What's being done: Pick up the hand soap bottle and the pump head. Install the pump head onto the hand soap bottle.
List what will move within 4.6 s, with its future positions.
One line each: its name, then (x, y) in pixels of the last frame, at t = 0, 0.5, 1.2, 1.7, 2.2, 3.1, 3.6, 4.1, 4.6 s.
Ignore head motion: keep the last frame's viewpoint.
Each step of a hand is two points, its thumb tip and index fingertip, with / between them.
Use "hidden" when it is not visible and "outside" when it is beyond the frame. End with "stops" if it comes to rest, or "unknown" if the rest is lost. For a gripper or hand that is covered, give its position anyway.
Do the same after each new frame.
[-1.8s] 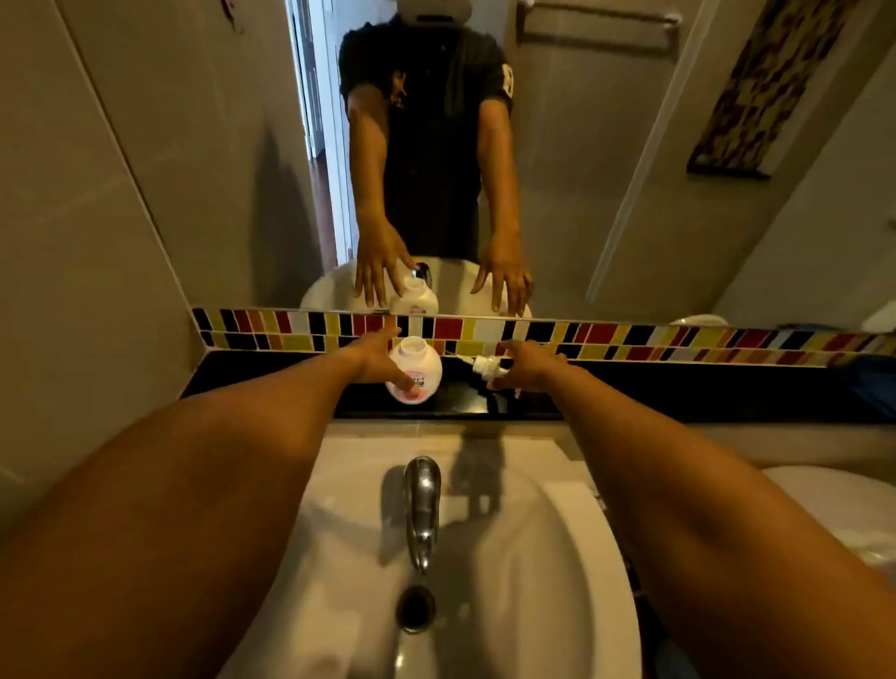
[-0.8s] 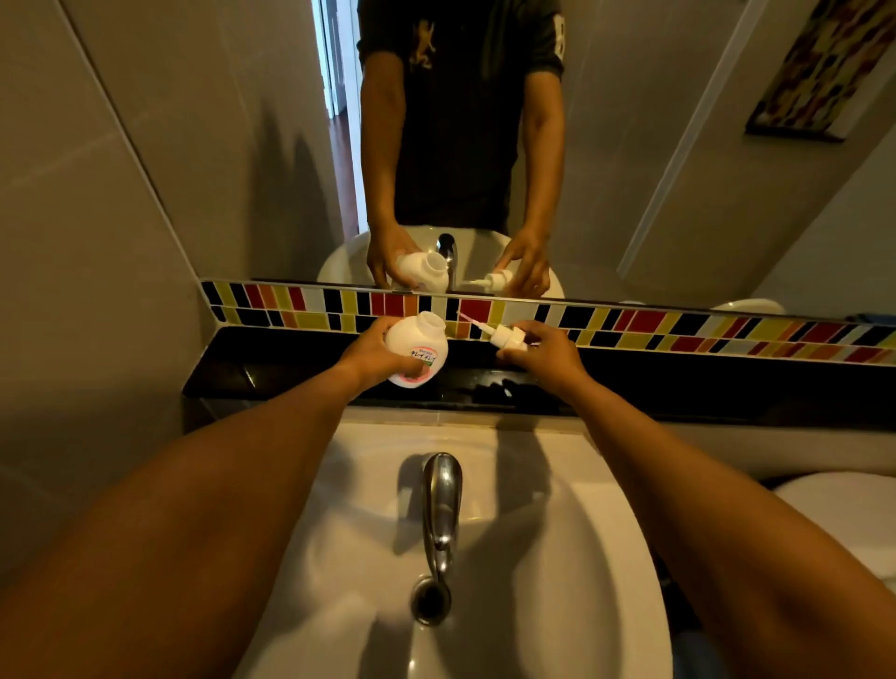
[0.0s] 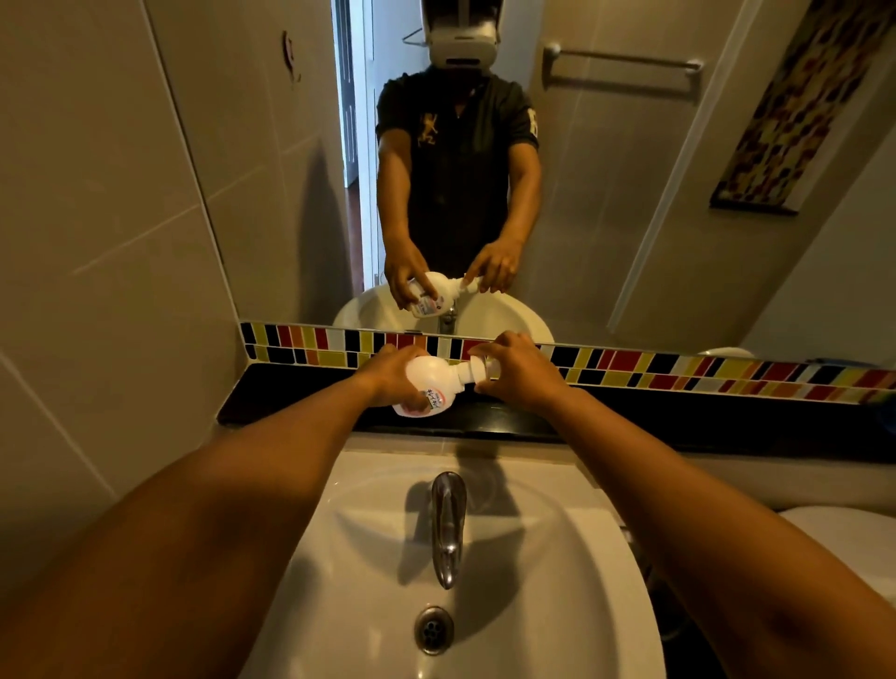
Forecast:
white hand soap bottle: (428, 385) (432, 390) (438, 385) (441, 382) (446, 386) (449, 390) (449, 388) (446, 385) (444, 382)
white pump head: (482, 368) (476, 373) (482, 346) (478, 337) (483, 337) stops
left hand: (426, 408)/(425, 359) (429, 412)/(427, 365) (441, 404)/(434, 367) (446, 395)/(438, 366) (450, 395)/(444, 370) (448, 394)/(446, 378) (449, 395)/(448, 373) (448, 392)/(445, 369) (446, 391)/(442, 367)
right hand: (477, 389)/(473, 348) (469, 394)/(462, 353) (469, 354)/(479, 328) (465, 355)/(463, 349) (466, 351)/(469, 347) (463, 335)/(472, 355) (464, 341)/(469, 363) (465, 342)/(468, 358) (463, 339)/(464, 357)

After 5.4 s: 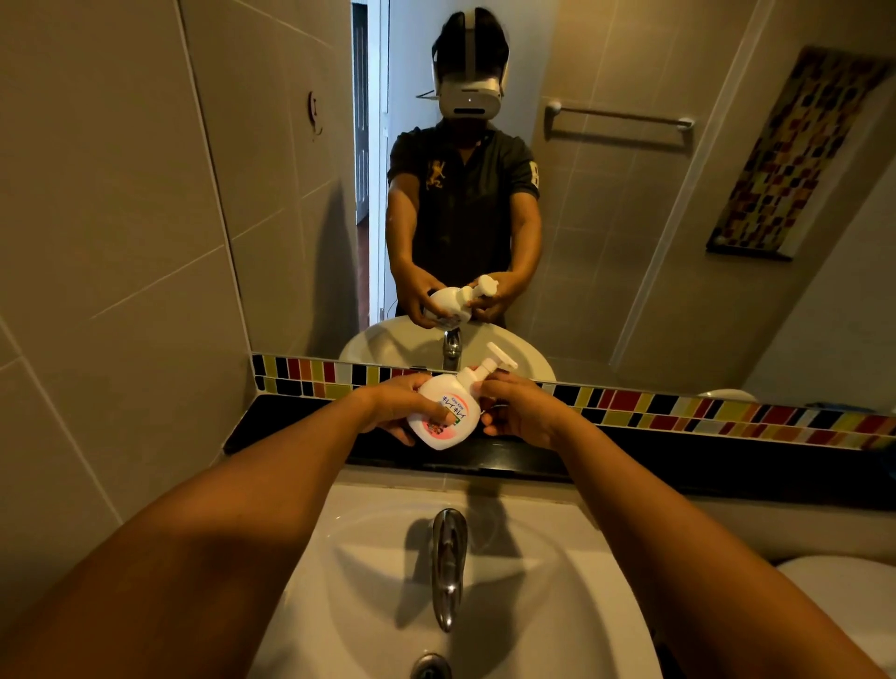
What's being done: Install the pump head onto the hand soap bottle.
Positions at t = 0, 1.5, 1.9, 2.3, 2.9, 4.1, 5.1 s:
white hand soap bottle: (445, 410) (446, 407) (445, 407) (449, 406) (464, 411) (478, 411) (468, 399)
white pump head: (487, 365) (489, 365) (489, 365) (493, 364) (510, 360) (522, 365) (485, 343)
left hand: (449, 419)/(444, 396) (451, 417)/(446, 387) (450, 419)/(445, 388) (454, 417)/(450, 390) (461, 406)/(459, 409) (485, 420)/(479, 392) (471, 404)/(465, 392)
right hand: (473, 388)/(468, 385) (470, 378)/(470, 387) (470, 384)/(471, 387) (474, 383)/(471, 387) (478, 364)/(477, 371) (488, 365)/(499, 369) (484, 401)/(481, 391)

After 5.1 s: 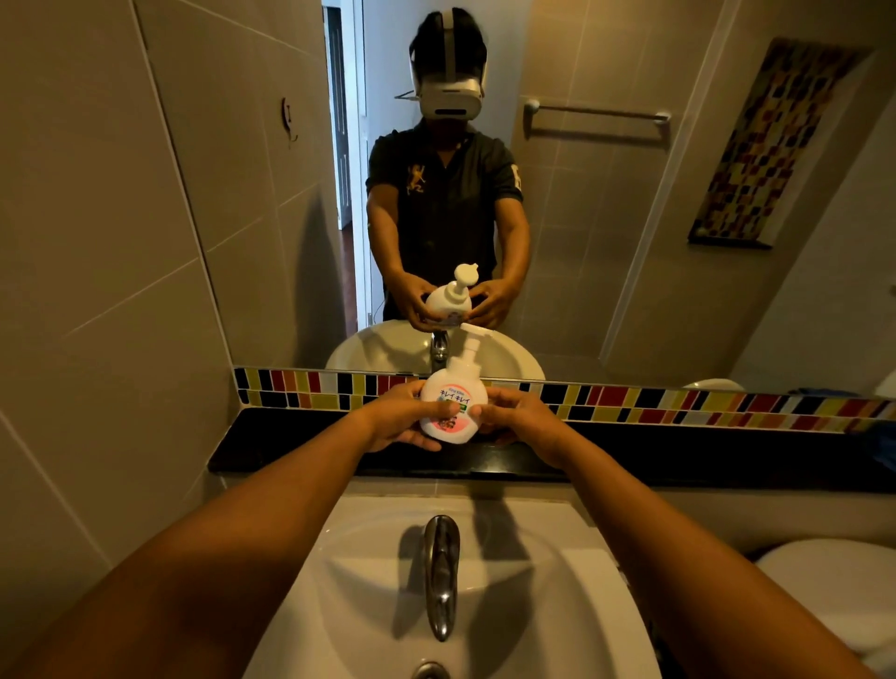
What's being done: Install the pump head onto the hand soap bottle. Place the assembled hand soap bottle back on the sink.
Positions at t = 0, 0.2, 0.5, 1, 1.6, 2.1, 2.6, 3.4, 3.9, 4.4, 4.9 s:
white pump head: (469, 347) (468, 348) (461, 359) (465, 378) (458, 380) stops
left hand: (457, 410)/(451, 397) (450, 411)/(450, 397) (444, 424)/(445, 396) (450, 431)/(449, 399) stops
right hand: (470, 406)/(467, 396) (470, 407)/(466, 394) (471, 417)/(467, 395) (469, 427)/(468, 400) (474, 417)/(466, 393) (468, 374)/(454, 356) (457, 377)/(453, 355) (465, 386)/(451, 358) (463, 385)/(457, 359) stops

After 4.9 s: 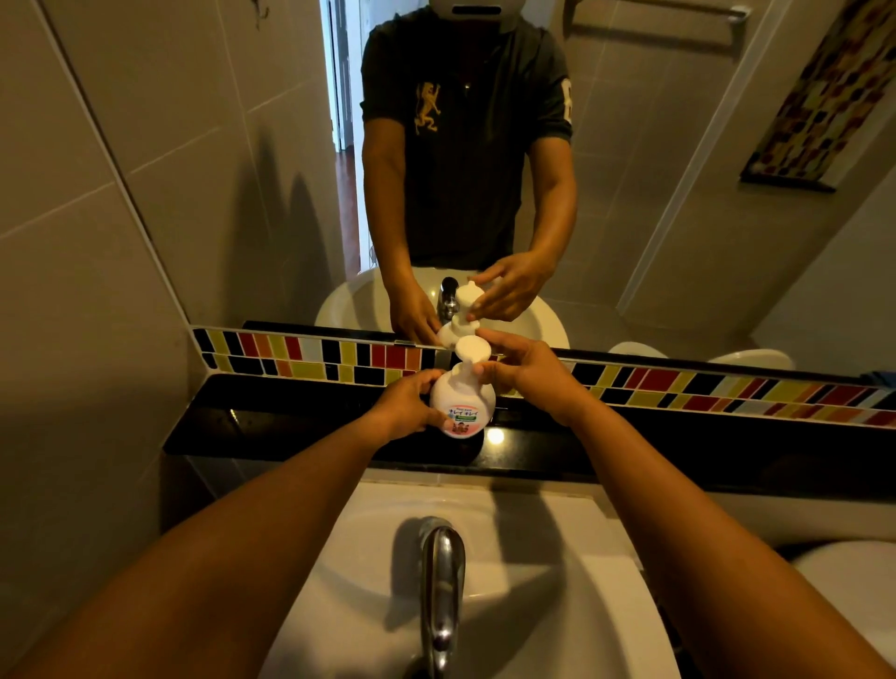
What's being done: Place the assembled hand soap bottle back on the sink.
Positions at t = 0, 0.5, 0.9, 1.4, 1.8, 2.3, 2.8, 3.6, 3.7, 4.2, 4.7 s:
left hand: (452, 424)/(450, 380) (453, 423)/(448, 377) (454, 424)/(449, 378) (448, 424)/(441, 379) (444, 416)/(438, 373) (441, 410)/(435, 369) (439, 409)/(437, 371) (446, 410)/(437, 365) (448, 408)/(438, 364) (448, 408)/(439, 365) (439, 416)/(424, 376)
right hand: (475, 367)/(473, 331) (473, 365)/(476, 338) (474, 366)/(477, 338) (481, 424)/(484, 380) (472, 419)/(479, 386) (470, 412)/(477, 383) (466, 365)/(487, 323) (459, 355)/(467, 323) (460, 355)/(468, 323) (465, 356)/(470, 323) (491, 395)/(500, 370)

